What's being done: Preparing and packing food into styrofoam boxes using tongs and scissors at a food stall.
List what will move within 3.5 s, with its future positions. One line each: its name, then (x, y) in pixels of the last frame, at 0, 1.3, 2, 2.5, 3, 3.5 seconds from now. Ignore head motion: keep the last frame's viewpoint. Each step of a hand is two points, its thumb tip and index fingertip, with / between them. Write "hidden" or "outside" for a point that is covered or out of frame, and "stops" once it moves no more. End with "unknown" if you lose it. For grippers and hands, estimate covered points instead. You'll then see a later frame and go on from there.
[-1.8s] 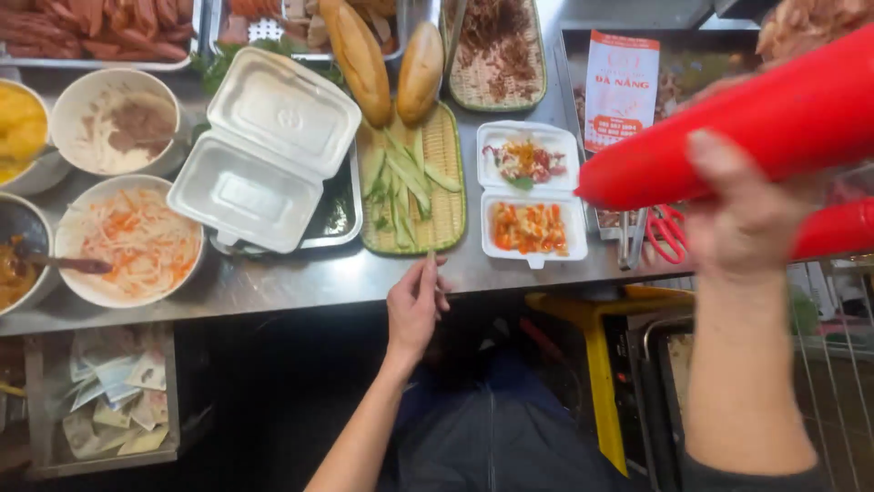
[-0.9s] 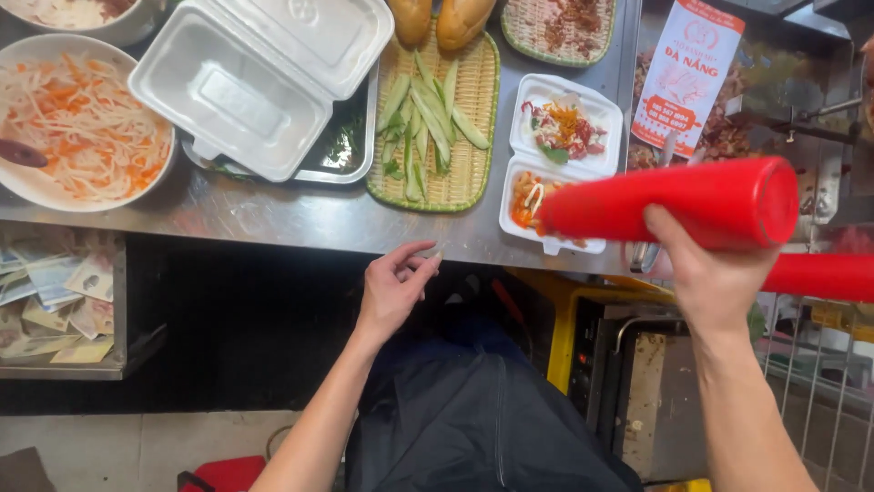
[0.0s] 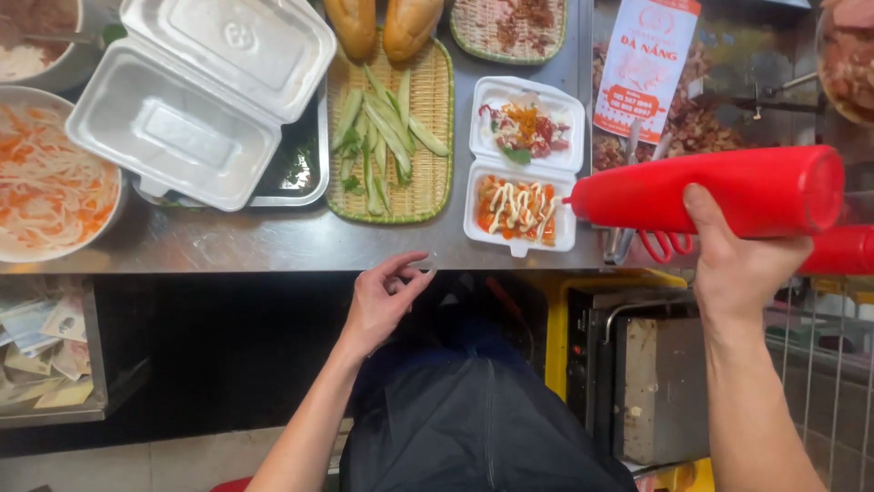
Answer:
red squeeze bottle: (710, 193) outside outside stops
styrofoam box of sauced food: (523, 165) (523, 165) (523, 165) (505, 194) (498, 194) (518, 220)
left hand: (427, 279)/(428, 259) outside (549, 267)/(541, 258) (478, 282)/(468, 267) (475, 288)/(461, 272) (504, 250)/(483, 231)
right hand: (694, 192)/(739, 181) (794, 373)/(854, 356) (862, 292)/outside (549, 132)/(543, 105) (539, 122)/(527, 114) (558, 204)/(543, 183)

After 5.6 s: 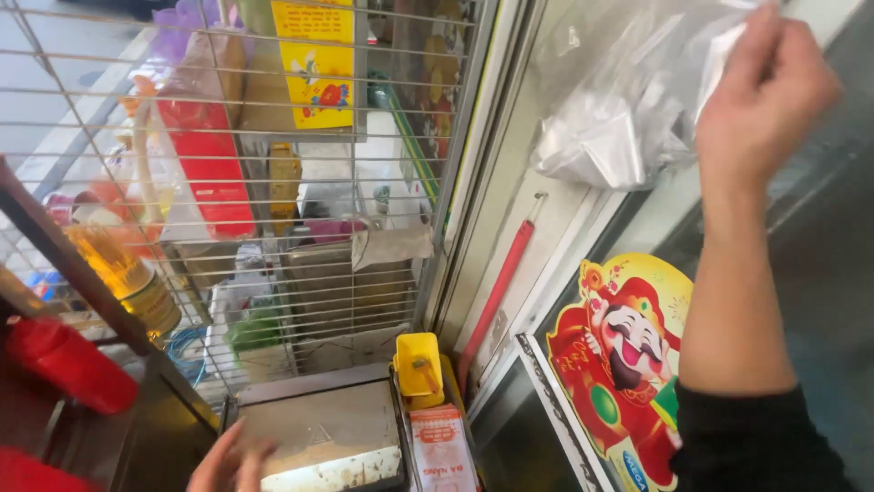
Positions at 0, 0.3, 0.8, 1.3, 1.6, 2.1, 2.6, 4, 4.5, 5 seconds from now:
clear plastic bag: (717, 68) (381, 327) outside hidden outside hidden hidden hidden hidden outside
wooden skewer: hidden hidden hidden hidden hidden hidden hidden hidden (113, 256) (77, 442)
left hand: (257, 445)/(244, 421) (322, 332)/(348, 333) outside outside unknown
right hand: (775, 11)/(750, 74) (392, 337)/(415, 370) outside unknown

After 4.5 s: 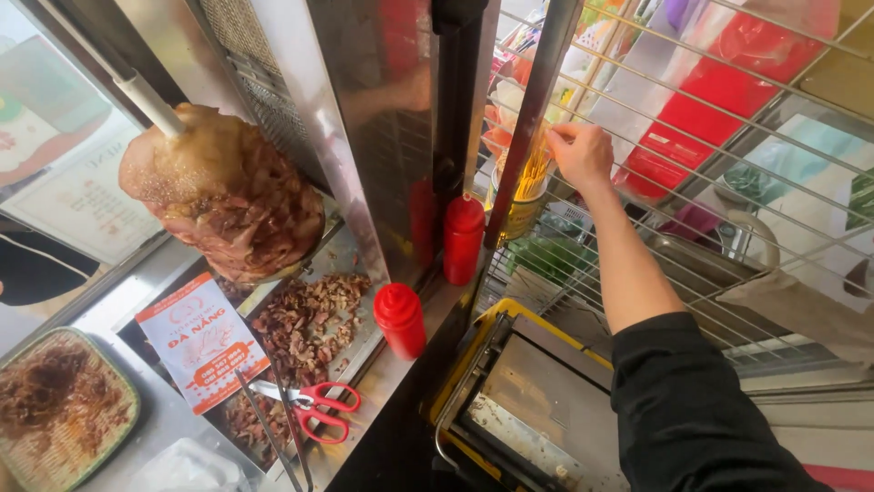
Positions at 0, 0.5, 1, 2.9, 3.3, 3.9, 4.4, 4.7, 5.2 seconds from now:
wooden skewer: (544, 148) (493, 332) outside hidden hidden hidden hidden hidden hidden
white styrofoam clamshell box: hidden hidden hidden hidden hidden outside (198, 486) (192, 491) (192, 491)
right hand: (548, 131)/(551, 129) (499, 269)/(497, 267) outside unknown

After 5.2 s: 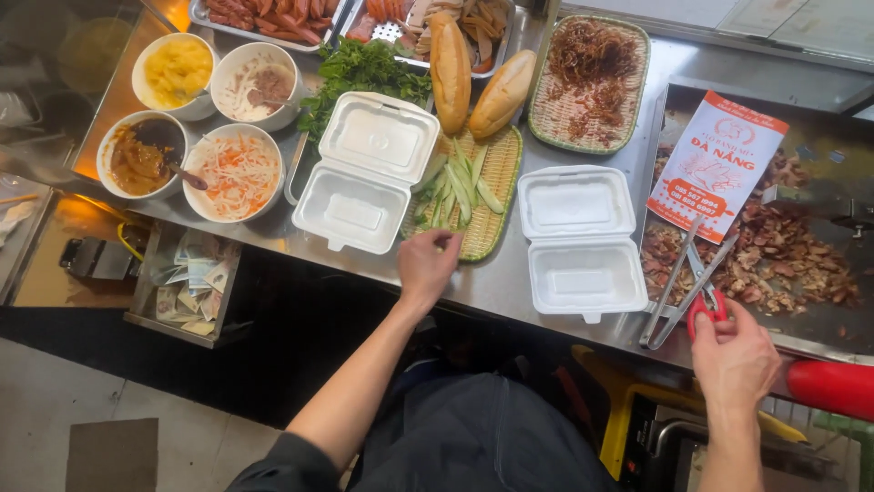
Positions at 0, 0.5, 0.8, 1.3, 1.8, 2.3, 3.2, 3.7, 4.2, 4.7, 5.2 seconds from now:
red-handled scissors: (703, 290) (705, 299) (710, 299) (706, 313) (772, 378) (721, 339) (608, 308) (566, 258) (585, 256) (609, 265) (630, 279)
bunch of cucumber strips: hidden hidden hidden hidden (451, 184) (465, 167) (490, 179) (514, 182) (554, 194) (589, 204) (592, 201)
left hand: (461, 231)/(456, 242) (450, 201)/(447, 202) (461, 225)/(451, 230) (456, 217)/(453, 221) (451, 193)/(437, 192) (462, 166)/(461, 166) (493, 185)/(494, 166) (505, 189)/(506, 175) (542, 189)/(534, 182) (568, 206)/(561, 196) (579, 199)/(569, 190)
right hand: (701, 314)/(722, 303) (696, 336)/(707, 328) (701, 331)/(716, 321) (698, 348)/(727, 319) (764, 401)/(797, 400) (708, 371)/(738, 352) (597, 325)/(594, 319) (559, 264)/(549, 283) (578, 263)/(570, 281) (603, 278)/(591, 293) (623, 286)/(606, 300)

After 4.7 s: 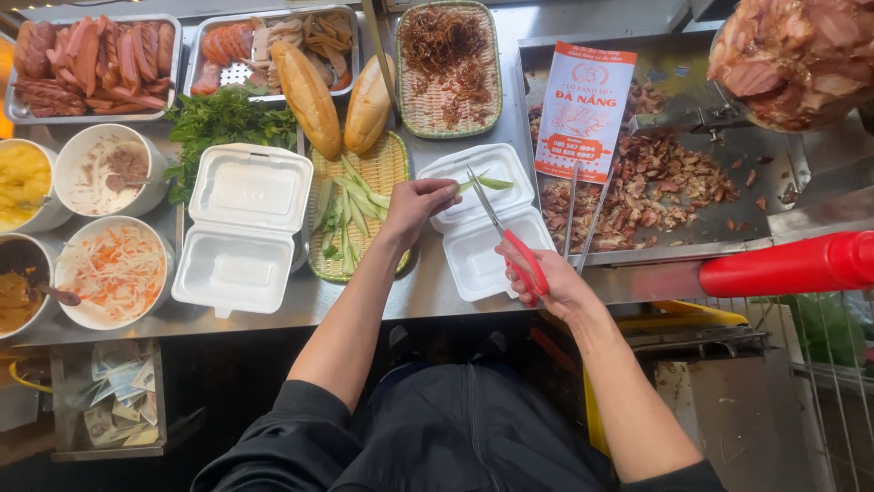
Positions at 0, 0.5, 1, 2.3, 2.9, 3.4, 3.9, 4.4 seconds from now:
red-handled scissors: (508, 236) (528, 244) (549, 258) (526, 246) (526, 250) (535, 268) (525, 259) (515, 267)
left hand: (461, 191)/(454, 182) (469, 181)/(459, 174) (491, 185)/(481, 169) (472, 209)/(475, 196) (466, 204)/(469, 188) (472, 211)/(474, 198) (442, 214)/(440, 196) (374, 218)/(375, 209)
right hand: (508, 250)/(506, 266) (525, 253)/(518, 268) (543, 263)/(537, 281) (523, 259)/(522, 272) (525, 261)/(520, 275) (532, 278)/(525, 289) (518, 271)/(518, 284) (509, 279)/(508, 288)

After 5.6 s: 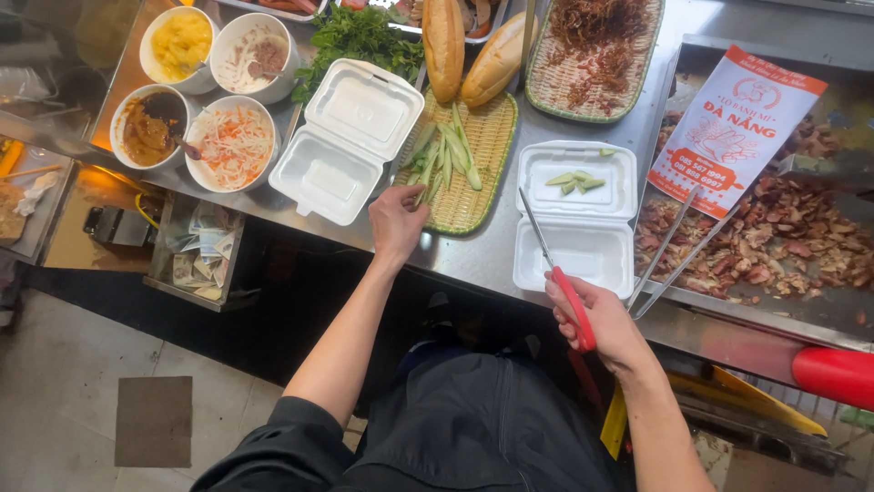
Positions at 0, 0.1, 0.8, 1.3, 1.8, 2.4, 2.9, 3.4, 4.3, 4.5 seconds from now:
white styrofoam clamshell box: (575, 220) (575, 220) (575, 220) (575, 220) (575, 220) (575, 220) (575, 220) (566, 214) (392, 180) (287, 139)
red-handled scissors: (556, 272) (556, 268) (358, 153) (335, 142) (332, 148) (408, 183) (585, 261) (774, 269) hidden hidden
metal tongs: (676, 253) (676, 253) (676, 253) (676, 253) (676, 253) (676, 253) (676, 253) (676, 253) (634, 164) (462, 88)
bunch of cucumber strips: (575, 182) (575, 182) (575, 182) (575, 182) (575, 182) (575, 182) (575, 182) (575, 182) (401, 120) (289, 85)
bunch of cucumber strips: (425, 175) (425, 168) (347, 111) (351, 98) (353, 98) (352, 108) (352, 108) (352, 108) (352, 108) hidden
left hand: (423, 206)/(422, 187) (423, 198)/(417, 177) (315, 123)/(321, 107) (320, 96)/(334, 87) (321, 89)/(331, 83) (388, 170)/(400, 165) (481, 199)/(489, 186) (526, 197)/(510, 191) (331, 147)/(347, 132) (229, 115)/(248, 99)
right hand: (548, 286)/(547, 276) (547, 286)/(546, 276) (350, 151)/(362, 185) (327, 139)/(334, 173) (322, 143)/(324, 173) (401, 180)/(393, 216) (566, 268)/(567, 270) (745, 278)/(796, 269) (619, 223)/(641, 192) (457, 121)/(486, 100)

